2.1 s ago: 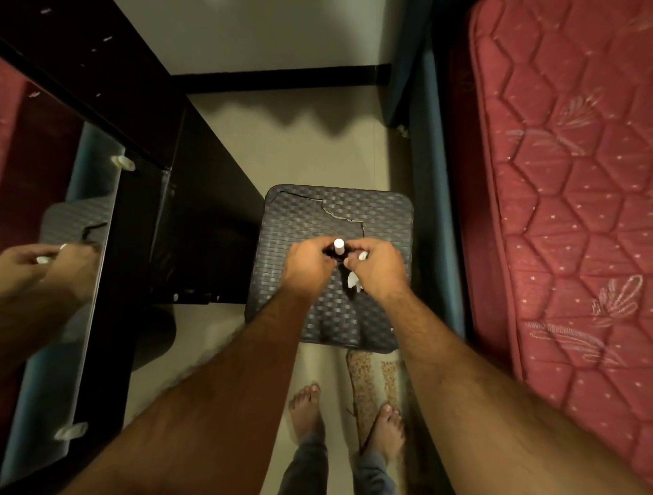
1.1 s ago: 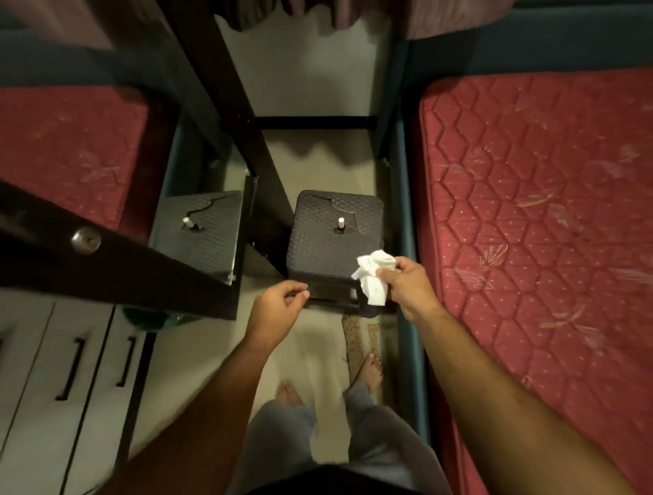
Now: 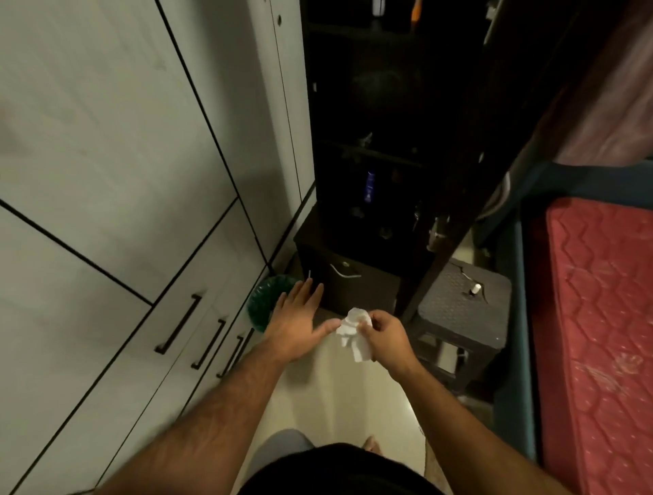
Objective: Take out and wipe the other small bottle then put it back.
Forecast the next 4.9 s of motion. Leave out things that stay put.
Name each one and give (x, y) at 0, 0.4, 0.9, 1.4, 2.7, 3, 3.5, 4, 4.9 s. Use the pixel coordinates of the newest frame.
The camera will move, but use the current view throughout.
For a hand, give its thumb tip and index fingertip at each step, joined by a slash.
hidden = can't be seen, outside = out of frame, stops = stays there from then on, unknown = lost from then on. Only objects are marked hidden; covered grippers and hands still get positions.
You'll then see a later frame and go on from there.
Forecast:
crumpled white tissue: (355, 333) (342, 252) (370, 149) (420, 72) (355, 98) (350, 53) (351, 48) (340, 53) (320, 62)
left hand: (340, 318)/(321, 281) (320, 237)/(313, 209) (312, 118)/(312, 94) (325, 75)/(312, 31) (333, 95)/(323, 53) (327, 98)/(316, 58) (323, 92)/(312, 51) (314, 94)/(315, 54) (308, 91)/(307, 54)
right hand: (361, 323)/(358, 324) (351, 244)/(345, 243) (383, 146)/(383, 144) (423, 62)/(430, 67) (355, 99)/(354, 100) (354, 49)/(348, 50) (360, 36)/(371, 22) (332, 41)/(334, 40) (321, 46)/(318, 45)

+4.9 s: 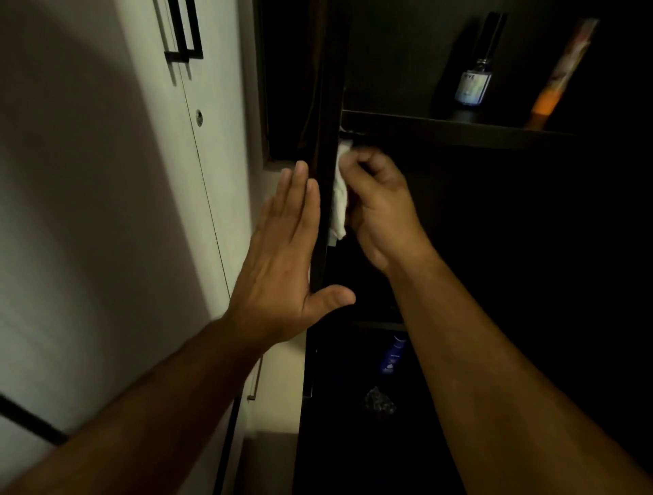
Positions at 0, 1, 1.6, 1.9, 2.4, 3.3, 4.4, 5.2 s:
crumpled white tissue: (340, 192) (329, 254) (411, 252) (440, 182) (513, 186) (602, 170) hidden (493, 289)
left hand: (362, 275)/(312, 180) (364, 286)/(310, 191) (388, 298)/(334, 194) (432, 320)/(384, 210) (447, 321)/(406, 221) (483, 307)/(444, 216) (450, 305)/(409, 218) (438, 323)/(403, 252)
right hand: (342, 161)/(332, 160) (336, 245)/(327, 241) (407, 239)/(405, 241) (443, 178)/(446, 168) (526, 169)/(524, 163) (557, 213)/(608, 171) (521, 286)/(522, 278) (477, 300)/(492, 282)

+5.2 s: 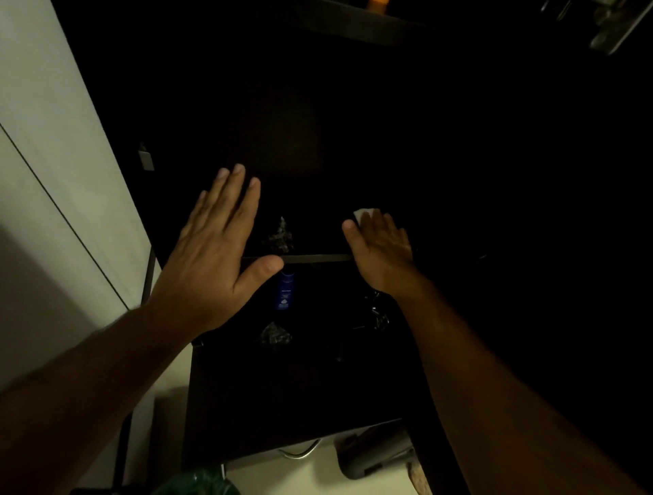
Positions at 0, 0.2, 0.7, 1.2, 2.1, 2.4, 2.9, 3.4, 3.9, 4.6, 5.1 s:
crumpled white tissue: (364, 215) (342, 233) (325, 232) (321, 238) (288, 231) (301, 209) (285, 210) (315, 214) (239, 206) (184, 217) (292, 228)
left hand: (283, 250)/(254, 178) (291, 260)/(261, 188) (282, 265)/(253, 195) (276, 284)/(249, 217) (220, 304)/(173, 224) (191, 299)/(140, 217) (177, 290)/(128, 214) (163, 276)/(123, 209) (109, 262)/(83, 206) (118, 271)/(93, 211) (134, 285)/(113, 223)
right hand: (348, 227)/(365, 209) (322, 259)/(346, 228) (303, 263)/(327, 227) (297, 280)/(326, 235) (265, 266)/(294, 227) (264, 228)/(308, 208) (247, 233)/(293, 207) (276, 230)/(319, 214) (198, 226)/(243, 204) (176, 262)/(181, 209) (279, 257)/(292, 218)

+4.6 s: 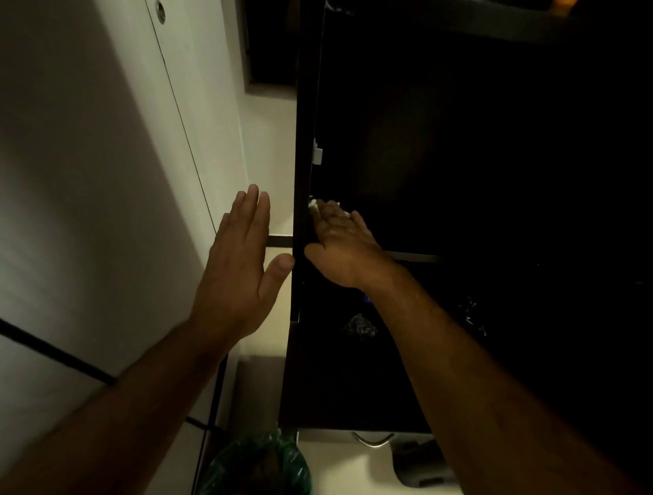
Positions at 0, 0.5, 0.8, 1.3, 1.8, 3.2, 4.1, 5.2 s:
crumpled white tissue: (316, 206) (411, 226) (461, 217) (317, 201) (349, 231) (421, 262) hidden outside
left hand: (290, 246)/(263, 195) (301, 259)/(277, 206) (300, 262)/(275, 210) (283, 257)/(259, 206) (307, 271)/(280, 220) (339, 299)/(306, 244) (391, 325)/(345, 262) outside
right hand: (307, 244)/(312, 199) (396, 252)/(409, 216) (425, 224)/(465, 216) (312, 227)/(317, 194) (340, 271)/(343, 225) (417, 263)/(414, 246) (531, 267)/(523, 268) outside

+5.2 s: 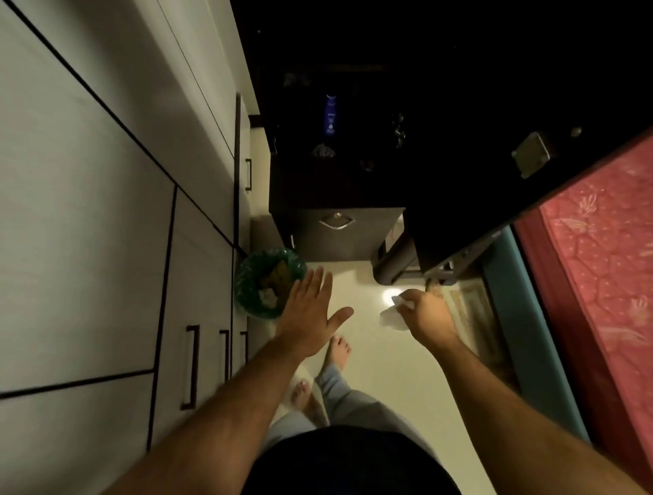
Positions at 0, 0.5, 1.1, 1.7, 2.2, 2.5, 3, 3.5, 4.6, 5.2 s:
small dark nail polish bottle with white cap: hidden (458, 195) (458, 195) (458, 195) (458, 195) (458, 195) (458, 195) (458, 198) (567, 210) (504, 323)
crumpled white tissue: (396, 312) (495, 352) (614, 297) (526, 217) (464, 195) (457, 192) (458, 186) (468, 187) stops
left hand: (350, 307)/(328, 269) (473, 372)/(452, 320) (608, 290)/(567, 256) (514, 214)/(484, 195) (469, 197)/(447, 181) (465, 197)/(444, 184) (465, 197)/(452, 185) (465, 194)/(457, 190) (572, 215)/(566, 208) (514, 334)/(499, 318)
right hand: (397, 303)/(399, 305) (508, 344)/(505, 333) (624, 288)/(631, 291) (532, 207)/(528, 209) (472, 184)/(463, 183) (459, 182)/(459, 179) (462, 174)/(468, 178) (480, 192)/(482, 192) (586, 222)/(579, 215) (525, 342)/(513, 332)

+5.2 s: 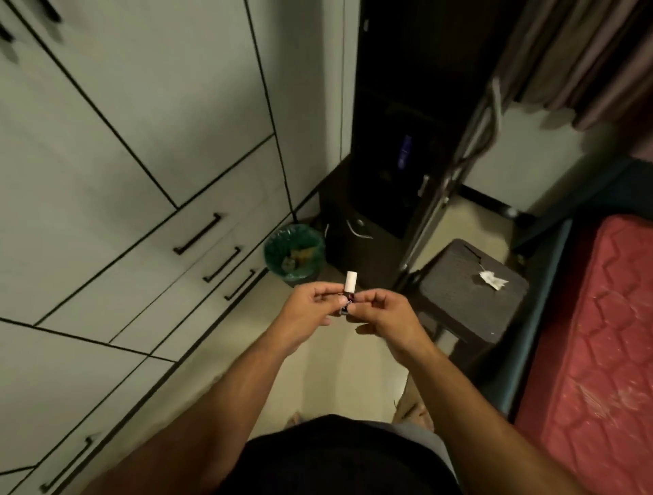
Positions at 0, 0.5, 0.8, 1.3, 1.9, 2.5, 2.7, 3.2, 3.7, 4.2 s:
small dark nail polish bottle with white cap: (349, 291) (300, 221) (308, 175) (339, 116) (403, 60) (427, 55) (425, 65) (422, 71) stops
left hand: (345, 297)/(347, 284) (295, 226)/(299, 214) (302, 181)/(308, 170) (328, 120)/(341, 111) (389, 65)/(402, 57) (422, 64)/(426, 62) (421, 71)/(427, 73) (415, 78)/(422, 78) (395, 74)/(404, 72) (337, 117)/(345, 115)
right hand: (348, 308)/(350, 302) (300, 229)/(301, 226) (307, 184)/(307, 178) (333, 127)/(335, 115) (401, 72)/(400, 62) (429, 65)/(422, 59) (429, 71)/(423, 63) (422, 75)/(418, 73) (428, 84)/(435, 82) (380, 139)/(385, 141)

